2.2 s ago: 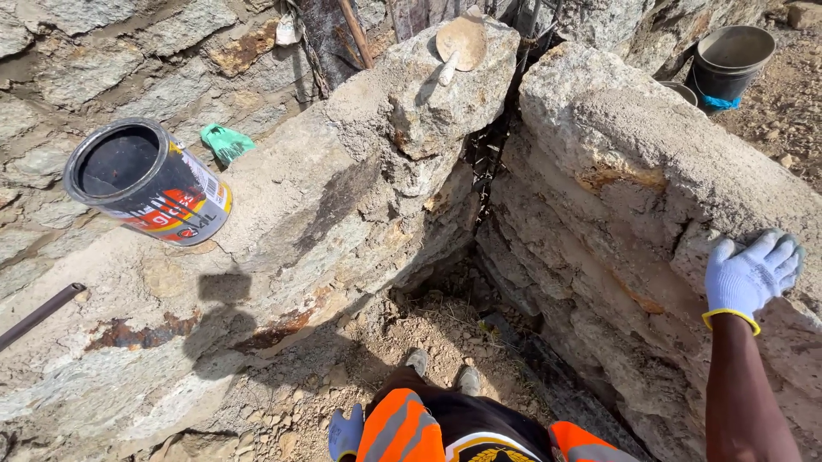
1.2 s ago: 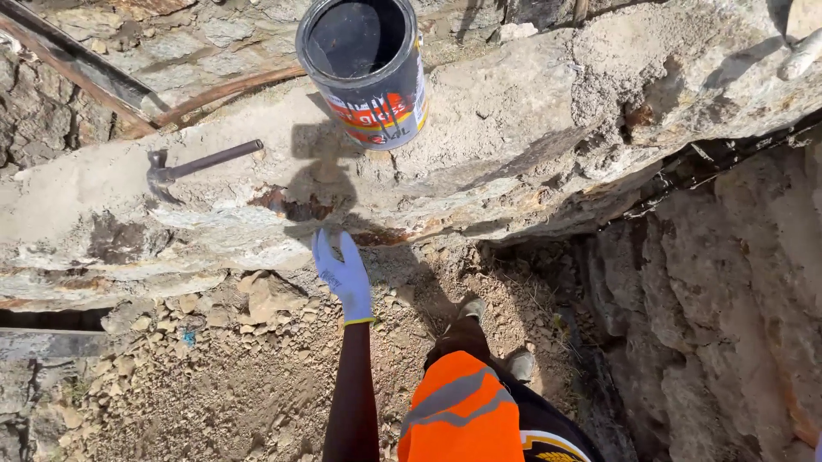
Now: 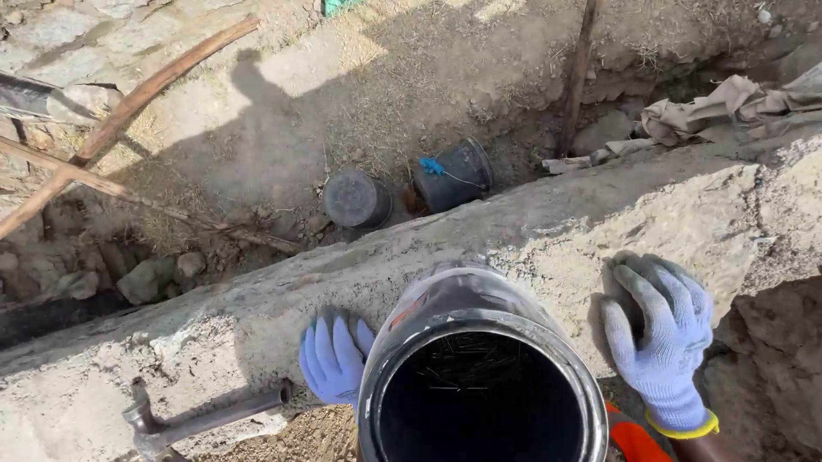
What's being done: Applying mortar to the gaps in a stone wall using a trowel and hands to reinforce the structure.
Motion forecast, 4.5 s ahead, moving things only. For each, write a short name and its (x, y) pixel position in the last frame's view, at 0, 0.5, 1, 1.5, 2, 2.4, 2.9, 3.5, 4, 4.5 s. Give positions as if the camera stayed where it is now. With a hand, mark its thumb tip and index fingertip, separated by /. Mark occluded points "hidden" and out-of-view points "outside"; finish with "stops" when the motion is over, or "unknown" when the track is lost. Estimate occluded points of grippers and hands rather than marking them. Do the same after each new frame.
left hand: (343, 318)/(341, 315) (351, 317)/(339, 310) (352, 315)/(340, 306) (354, 317)/(342, 306) (354, 315)/(345, 306) (355, 317)/(344, 304) (358, 316)/(348, 313) (364, 336)/(356, 327) (359, 380)/(367, 362) (354, 354)/(356, 352)
right hand: (609, 289)/(615, 282) (614, 278)/(616, 266) (616, 277)/(619, 265) (615, 280)/(616, 264) (615, 268)/(613, 259) (619, 259)/(614, 263) (627, 295)/(638, 269) (642, 297)/(654, 270) outside outside

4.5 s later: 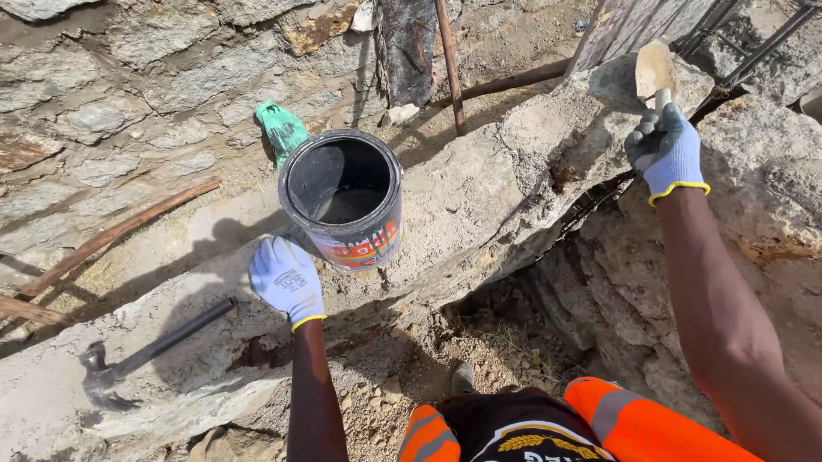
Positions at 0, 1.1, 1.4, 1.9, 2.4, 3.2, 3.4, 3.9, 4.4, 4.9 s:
metal masonry trowel with pale handle: (658, 83) (531, 151) (534, 145) (524, 152) (534, 158) (526, 163) (523, 163) (521, 164) (517, 172) (571, 199)
left hand: (280, 243)/(282, 244) (282, 240)/(279, 243) (282, 240)/(279, 242) (282, 239)/(279, 240) (282, 239)/(279, 241) (284, 241)/(280, 242) (284, 241)/(280, 241) (285, 240)/(281, 241) (285, 240)/(281, 238) (383, 398)/(377, 395)
right hand: (658, 108)/(653, 118) (542, 208)/(554, 204) (542, 207)/(553, 202) (537, 211)/(548, 204) (546, 216)/(546, 224) (557, 215)/(545, 226) (566, 214)/(544, 226) (572, 212)/(541, 228) (585, 213)/(534, 231) (593, 264)/(598, 302)

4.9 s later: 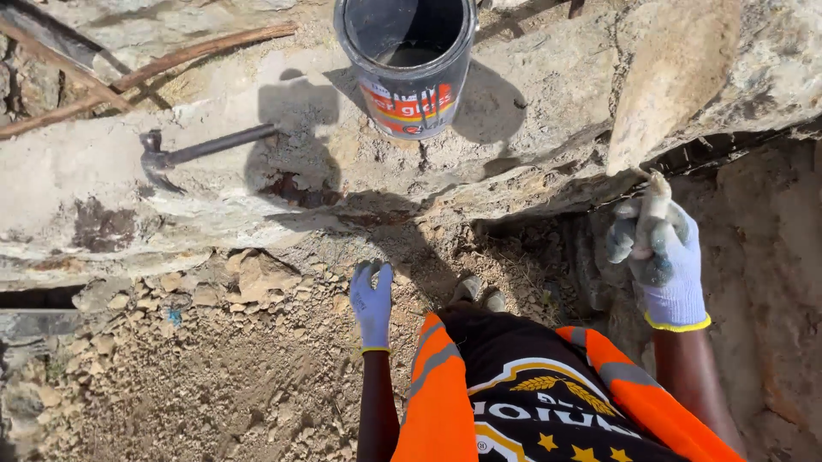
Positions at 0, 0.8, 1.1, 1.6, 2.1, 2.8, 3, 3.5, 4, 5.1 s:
metal masonry trowel with pale handle: (661, 103) (412, 276) (400, 310) (387, 306) (398, 310) (397, 311) (389, 311) (401, 307) (402, 311) (405, 303)
left hand: (386, 266)/(382, 263) (457, 292)/(475, 280) (440, 290)/(449, 290) (432, 295)/(436, 301) (433, 302)/(441, 306) (424, 305)/(440, 304) (419, 304)/(436, 305) (426, 296)/(440, 302) stops
right hand: (649, 196)/(634, 240) (474, 324)/(462, 308) (476, 328)/(469, 319) (487, 313)/(475, 308) (486, 317)/(474, 310) (487, 324)/(471, 319) (489, 324)/(475, 320) (491, 322)/(475, 321) (490, 324)/(474, 322) (487, 330)/(470, 320)

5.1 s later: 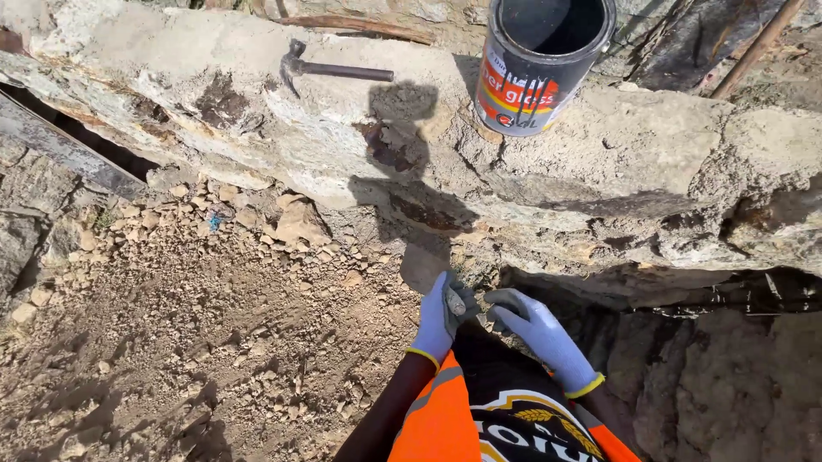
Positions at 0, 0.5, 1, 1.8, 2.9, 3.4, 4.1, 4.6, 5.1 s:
metal masonry trowel with pale handle: (426, 269) (435, 271) (431, 216) (505, 246) hidden hidden (490, 223) (496, 228) (504, 228)
left hand: (451, 272)/(461, 285) (455, 268)/(455, 287) (467, 271)/(459, 284) (497, 292)/(487, 300) unknown
right hand: (494, 305)/(482, 294) (506, 304)/(493, 302) (507, 307)/(496, 302) (503, 310)/(495, 304) (520, 310)/(510, 302) (525, 307)/(517, 295) (520, 301)/(513, 302) (520, 303)/(512, 297) (522, 303)/(514, 305)

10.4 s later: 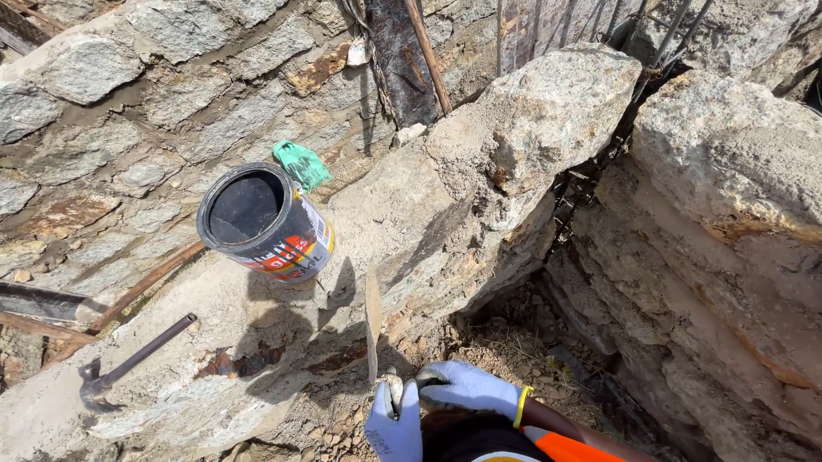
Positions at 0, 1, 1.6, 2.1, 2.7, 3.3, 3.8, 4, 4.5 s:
metal masonry trowel with pale handle: (374, 336) (380, 334) (389, 337) (393, 326) (414, 328) (414, 327) stops
left hand: (410, 384)/(399, 395) (413, 379)/(401, 385) (419, 380)/(407, 378) (419, 381)/(401, 376) (432, 384)/(422, 397) (433, 384)/(422, 395) (432, 381)/(424, 387) stops
right hand: (421, 390)/(419, 389) (420, 385)/(415, 381) (420, 382)/(416, 378) (418, 373)/(408, 365) (441, 330)/(429, 325) (444, 325)/(436, 333) (449, 322)/(443, 332) (450, 321)/(447, 332) (450, 323)/(448, 337)

